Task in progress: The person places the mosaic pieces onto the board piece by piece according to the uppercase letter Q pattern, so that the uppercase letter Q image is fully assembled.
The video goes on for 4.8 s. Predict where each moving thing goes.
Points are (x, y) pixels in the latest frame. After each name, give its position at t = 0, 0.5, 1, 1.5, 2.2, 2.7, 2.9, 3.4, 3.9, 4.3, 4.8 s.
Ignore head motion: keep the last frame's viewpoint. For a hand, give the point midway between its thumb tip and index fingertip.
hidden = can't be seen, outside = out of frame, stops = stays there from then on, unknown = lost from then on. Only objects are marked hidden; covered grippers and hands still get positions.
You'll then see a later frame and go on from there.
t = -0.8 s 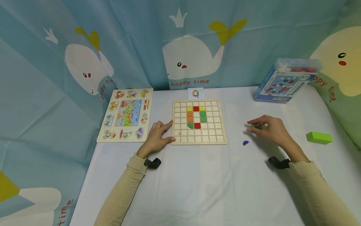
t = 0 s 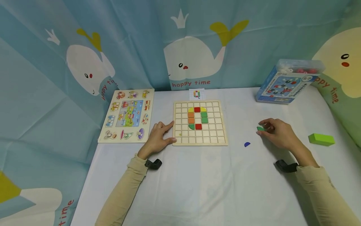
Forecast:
green quarter-circle mosaic piece: (261, 129) (261, 130) (258, 128) (245, 125) (224, 122) (214, 122) (211, 123) (206, 125) stops
right hand: (266, 129) (266, 130) (259, 130) (249, 128) (230, 122) (220, 123) (217, 124) (212, 127) stops

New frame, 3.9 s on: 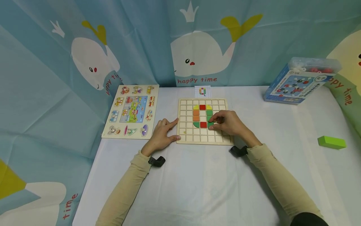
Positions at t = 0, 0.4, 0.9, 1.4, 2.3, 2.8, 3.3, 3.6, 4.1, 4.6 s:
right hand: (217, 126) (219, 125) (218, 125) (234, 123) (263, 148) (261, 148) (261, 149) (259, 153) (259, 152) (256, 150)

